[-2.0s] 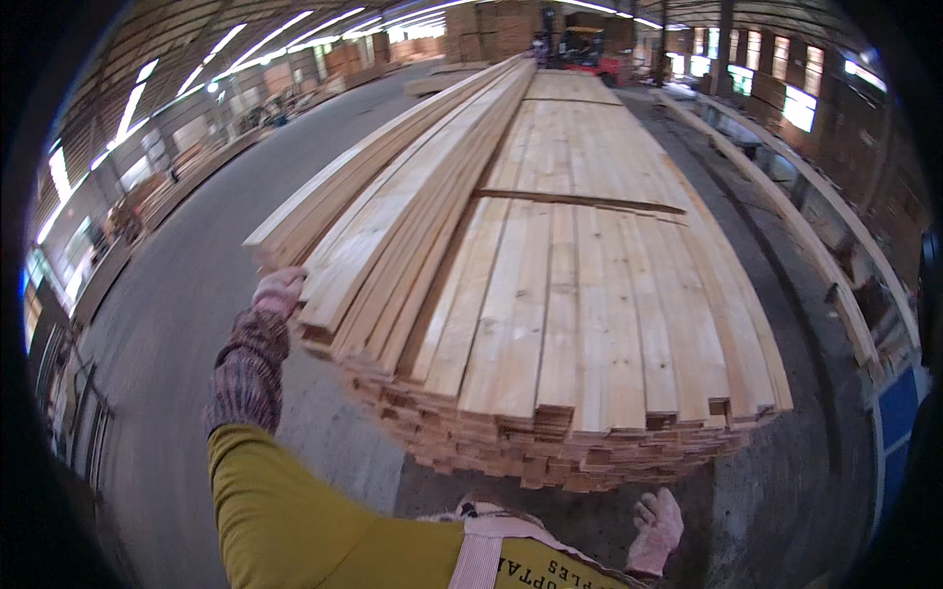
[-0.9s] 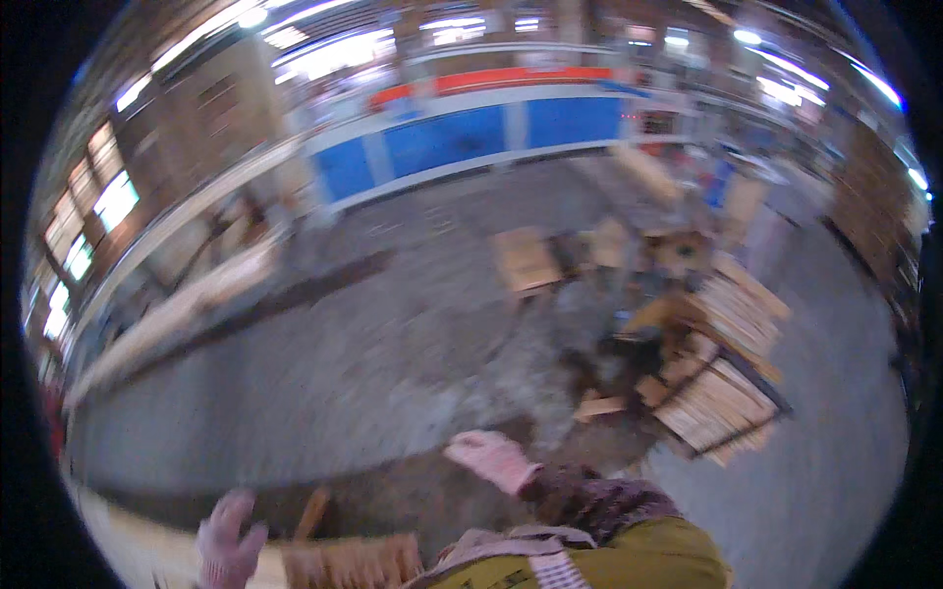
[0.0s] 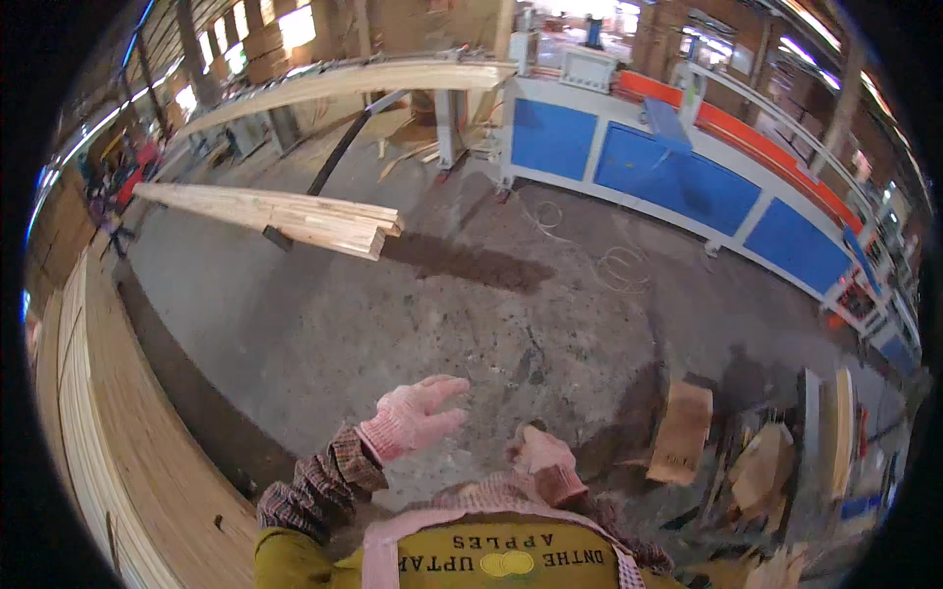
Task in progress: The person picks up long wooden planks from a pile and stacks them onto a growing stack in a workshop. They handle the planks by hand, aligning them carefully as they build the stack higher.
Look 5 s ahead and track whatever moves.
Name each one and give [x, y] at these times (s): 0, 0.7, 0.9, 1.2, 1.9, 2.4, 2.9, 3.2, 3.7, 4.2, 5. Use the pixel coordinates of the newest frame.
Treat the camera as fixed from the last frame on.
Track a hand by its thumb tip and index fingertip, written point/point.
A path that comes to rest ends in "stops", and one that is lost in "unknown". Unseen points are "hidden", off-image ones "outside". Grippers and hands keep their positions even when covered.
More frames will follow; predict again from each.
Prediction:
bundle of long wooden planks: [302, 211] [302, 211] [302, 211] [320, 183] [301, 177] [279, 185] [337, 155] [338, 153] [328, 138] [328, 138] [343, 151]
pair of long wooden planks: [332, 85] [332, 85] [332, 85] [332, 85] [332, 85] [402, 70] [386, 71] [381, 74] [371, 100] [347, 117] [356, 122]
left hand: [459, 410]/[461, 376] [438, 270]/[440, 271] [424, 261]/[426, 259] [418, 236]/[414, 238] [400, 225]/[396, 243] [411, 268]/[399, 270] [427, 198]/[423, 213] [425, 187]/[419, 208] [424, 180]/[417, 200] stops
right hand: [529, 429]/[523, 422] [455, 217]/[455, 239] [439, 208]/[447, 230] [406, 207]/[405, 225] [426, 118]/[426, 110] [494, 95]/[497, 84] [502, 91]/[509, 86] [505, 96]/[515, 93] [462, 127]/[465, 127] [424, 166]/[428, 167] [422, 158]/[425, 165]

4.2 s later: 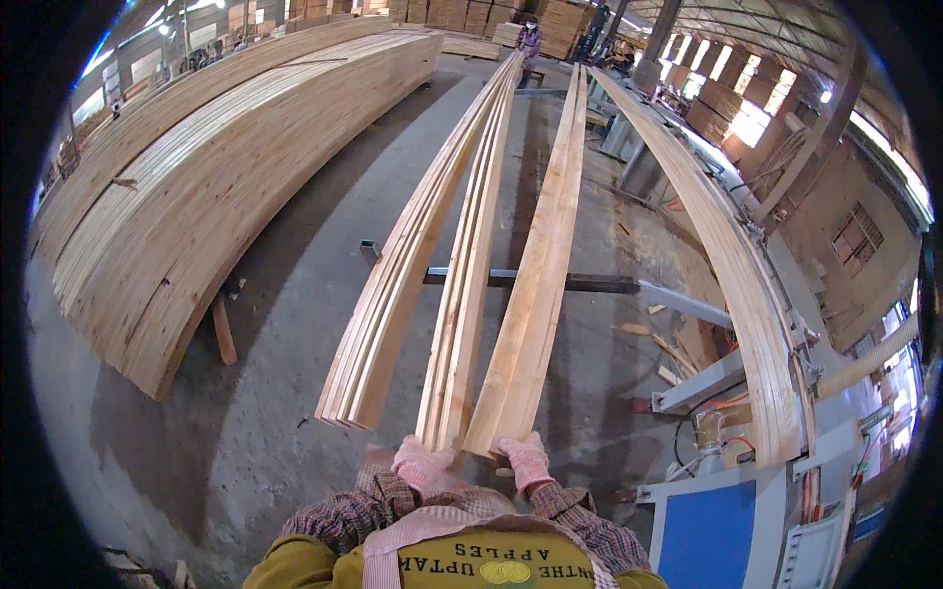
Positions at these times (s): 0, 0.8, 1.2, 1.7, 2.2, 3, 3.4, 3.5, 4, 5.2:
bundle of long wooden planks: [473, 250] [441, 300] [445, 293] [442, 300] [460, 264] [453, 286] [447, 283] [445, 279] [440, 275] [417, 269]
pair of long wooden planks: [548, 250] [454, 321] [473, 303] [467, 307] [515, 274] [484, 300] [476, 285] [480, 279] [477, 279] [457, 257]
left hand: [450, 454]/[421, 454] [458, 453]/[429, 446] [436, 446]/[431, 446] [450, 448]/[429, 446] [449, 448]/[416, 443] [437, 449]/[406, 443] [419, 454]/[411, 439] [413, 456]/[413, 440] [413, 465]/[408, 429] [370, 406]/[393, 422]
right hand: [497, 437]/[514, 436] [506, 429]/[509, 433] [508, 424]/[513, 424] [508, 430]/[514, 429] [523, 430]/[522, 427] [489, 420]/[484, 411] [461, 415]/[460, 405] [470, 419]/[468, 410] [478, 426]/[478, 418] [460, 443]/[477, 444]

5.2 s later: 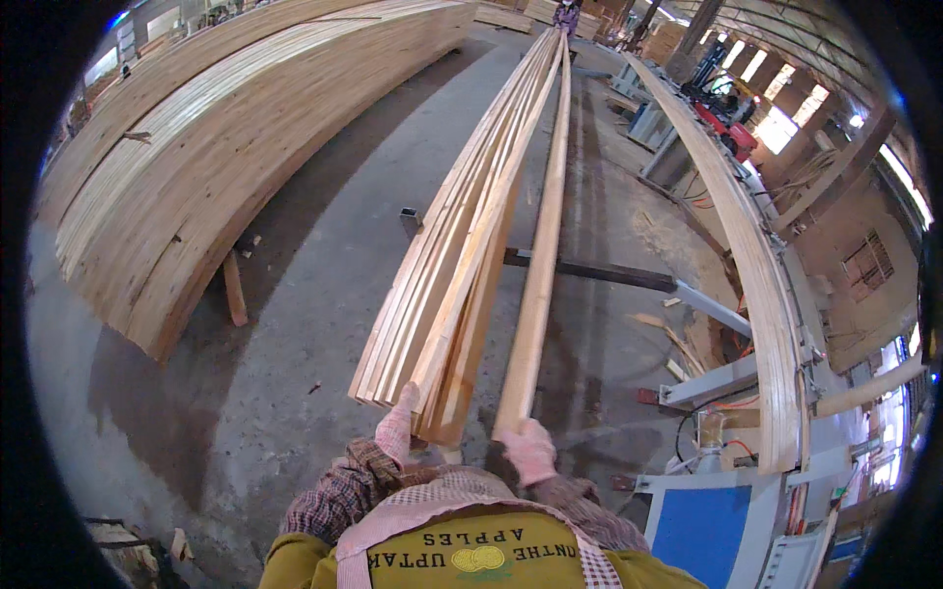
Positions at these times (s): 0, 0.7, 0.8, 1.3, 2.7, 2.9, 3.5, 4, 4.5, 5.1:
bundle of long wooden planks: [476, 250] [482, 247] [480, 251] [475, 246] [524, 194] [519, 186] [432, 153] [292, 119] [199, 123] [112, 129]
pair of long wooden planks: [545, 250] [508, 248] [509, 252] [538, 247] hidden hidden hidden hidden hidden hidden
left hand: [410, 388]/[428, 404] [461, 429]/[413, 389] [459, 430]/[413, 388] [479, 447]/[467, 414] [472, 420]/[434, 398] [456, 422]/[463, 413] [416, 343]/[430, 336] [260, 246]/[280, 265] [166, 221]/[180, 239] [96, 180]/[108, 189]
right hand: [499, 429]/[512, 429] [482, 391]/[517, 377] [473, 382]/[509, 371] [547, 380]/[522, 389] [471, 365]/[444, 370] [457, 351]/[428, 366] [448, 288]/[419, 302] [296, 220]/[301, 231] [192, 205]/[197, 216] [111, 165]/[119, 175]

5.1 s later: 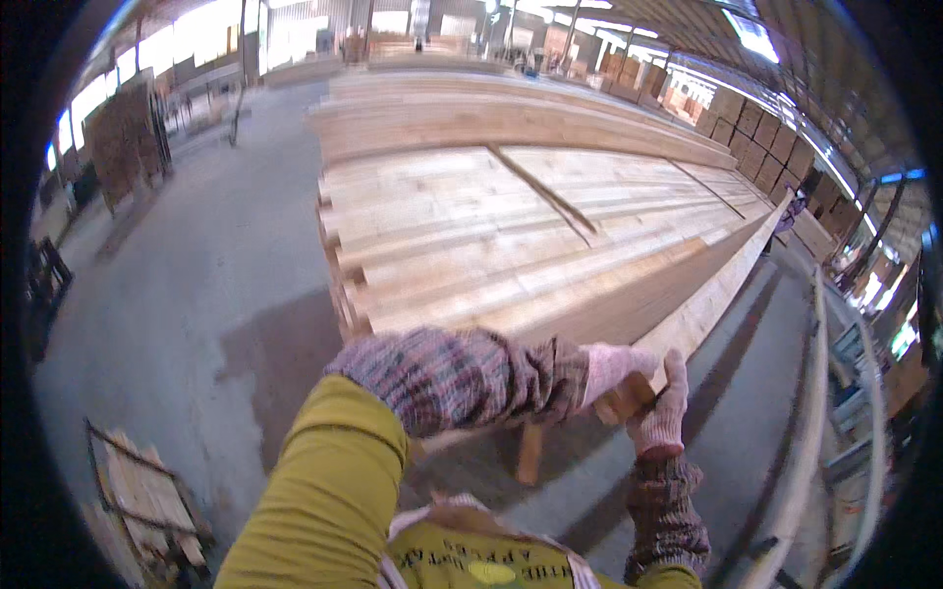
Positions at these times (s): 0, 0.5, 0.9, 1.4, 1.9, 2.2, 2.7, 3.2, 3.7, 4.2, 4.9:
bundle of long wooden planks: [715, 294] [570, 159] [469, 123] [458, 92] [449, 72] [455, 55] [409, 68] [390, 70] [369, 74] [355, 82] [388, 77]
left hand: [652, 358]/[640, 377] [506, 218]/[503, 254] [448, 219]/[455, 247] [444, 192]/[450, 207] [423, 107]/[426, 130] [397, 39]/[402, 59] [335, 69]/[342, 86] [336, 69]/[339, 90] [325, 94]/[325, 102] [322, 73]/[335, 76] [338, 85]/[355, 97]
right hand: [676, 351]/[646, 352] [537, 225]/[537, 235] [481, 228]/[487, 233] [463, 187]/[469, 194] [443, 113]/[442, 128] [404, 50]/[407, 66] [340, 76]/[355, 97] [341, 73]/[355, 87] [345, 90]/[346, 102] [356, 109]/[358, 107] [357, 113]/[360, 112]

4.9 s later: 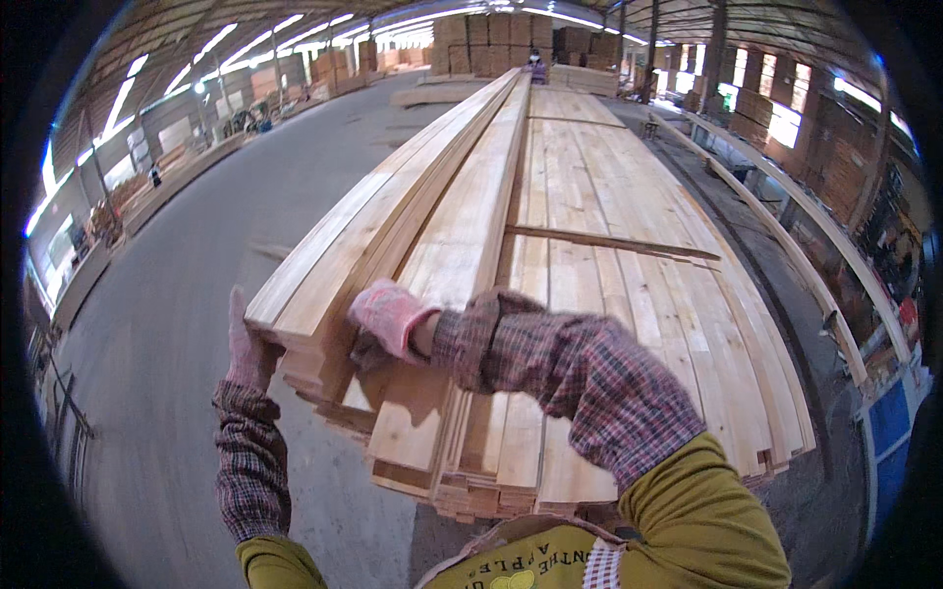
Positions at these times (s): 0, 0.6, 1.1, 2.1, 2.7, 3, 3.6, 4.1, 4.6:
bundle of long wooden planks: [383, 206] [746, 310] stops
long pale wooden plank: hidden [469, 243] [446, 251] [447, 218] [448, 227] [422, 251] [430, 261] [422, 276] [430, 268]
left hand: [223, 296]/[269, 295] [363, 496]/[354, 476] [387, 421]/[343, 389] [329, 381]/[294, 355] [276, 363]/[337, 383] [263, 379]/[289, 403] [345, 419]/[313, 392] [332, 412]/[315, 391] [313, 388]/[267, 373]
right hand: [360, 330]/[357, 321] [731, 457]/[725, 457] [727, 492]/[722, 489] [719, 498]/[716, 491] [732, 495]/[729, 493] [727, 492]/[720, 487] [701, 480]/[691, 468] [697, 475]/[685, 468] [716, 489]/[707, 484]

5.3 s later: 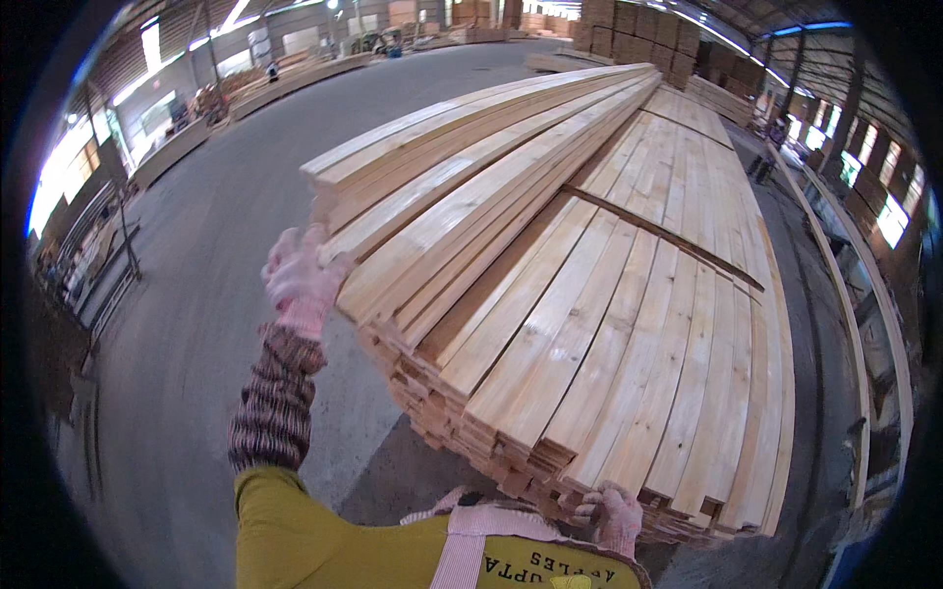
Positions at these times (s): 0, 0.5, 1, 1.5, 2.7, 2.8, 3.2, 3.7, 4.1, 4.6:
bundle of long wooden planks: [843, 287] [843, 287] [843, 287] [843, 287] [843, 287] [843, 287] [843, 287] [843, 287] [880, 413] [869, 404]
long pale wooden plank: [449, 172] [554, 193] hidden hidden hidden hidden hidden hidden hidden hidden
left hand: [339, 256]/[318, 228] [693, 438]/[694, 394] [766, 540]/[778, 505] [747, 528]/[763, 497] [811, 567]/[812, 547] [816, 567]/[817, 548] [837, 552]/[843, 533] [854, 522]/[845, 507] [852, 514]/[839, 509] [853, 506]/[841, 507]
right hand: [606, 487]/[604, 481] [657, 567]/[652, 561] outside outside/[778, 587] outside unknown

